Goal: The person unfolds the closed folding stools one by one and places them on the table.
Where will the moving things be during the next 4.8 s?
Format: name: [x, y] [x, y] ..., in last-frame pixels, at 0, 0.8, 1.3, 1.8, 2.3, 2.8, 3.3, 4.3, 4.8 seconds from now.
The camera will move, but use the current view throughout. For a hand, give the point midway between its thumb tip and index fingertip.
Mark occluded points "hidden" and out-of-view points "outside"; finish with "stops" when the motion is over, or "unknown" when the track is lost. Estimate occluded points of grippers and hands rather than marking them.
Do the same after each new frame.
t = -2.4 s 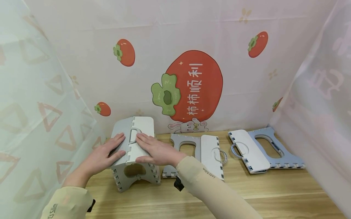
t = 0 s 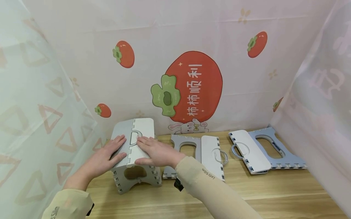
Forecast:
grey and white folding stool: [135, 153] [135, 153] [134, 153] [133, 153] [133, 153] [133, 154] [131, 155] [127, 155] [125, 155]
left hand: [122, 147] [122, 146] [122, 141] [125, 138] [125, 139] [122, 141] [118, 143] [111, 148] [109, 151]
right hand: [133, 151] [133, 152] [131, 157] [128, 163] [128, 161] [129, 161] [130, 160] [137, 152] [138, 150]

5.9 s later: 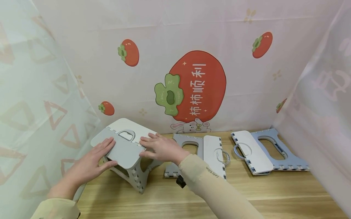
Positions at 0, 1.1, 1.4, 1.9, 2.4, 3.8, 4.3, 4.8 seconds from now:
grey and white folding stool: [128, 153] [127, 147] [128, 146] [128, 144] [128, 142] stops
left hand: [113, 153] [118, 149] [119, 147] [122, 145] [124, 142] [126, 139] [125, 139] [145, 144]
right hand: [137, 149] [138, 149] [138, 149] [140, 147] [142, 144] [146, 140] [152, 144] [181, 139]

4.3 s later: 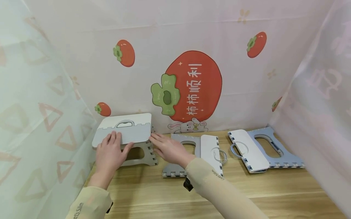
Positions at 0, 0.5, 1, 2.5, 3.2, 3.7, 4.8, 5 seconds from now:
left hand: [122, 140] [142, 144] [169, 153] [188, 173] stops
right hand: [149, 144] [178, 139] [205, 137] [232, 152] [230, 156] [225, 159] [222, 156] [222, 156]

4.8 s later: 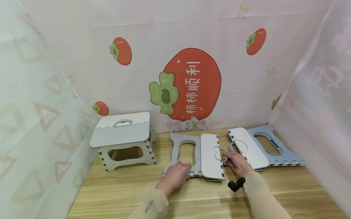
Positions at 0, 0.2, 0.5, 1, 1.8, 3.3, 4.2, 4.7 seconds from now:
grey and white folding stool: [197, 156] [197, 156] [197, 156] [197, 155] [196, 151] [196, 146] stops
right hand: [222, 155] [222, 155] [222, 154] [222, 151] [222, 146] [218, 135] [219, 132] [218, 131]

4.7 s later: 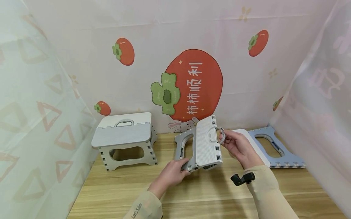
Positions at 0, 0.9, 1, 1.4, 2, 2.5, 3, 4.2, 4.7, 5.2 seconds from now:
left hand: [188, 167] [189, 166] [190, 166] [190, 167] [191, 167] [192, 167] [193, 168] [195, 169] stops
right hand: [219, 132] [216, 127] [215, 127] [214, 126] [213, 126] [212, 125] [211, 124] [207, 122] [204, 122] [202, 122]

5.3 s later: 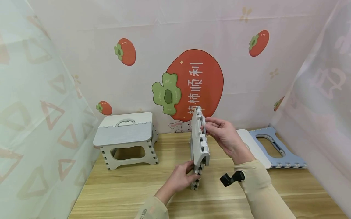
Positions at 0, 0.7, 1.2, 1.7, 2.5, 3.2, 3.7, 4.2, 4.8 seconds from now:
right hand: [202, 122] [199, 123] [198, 123] [198, 124] [201, 126] [207, 146] [202, 159] [199, 164] [196, 165]

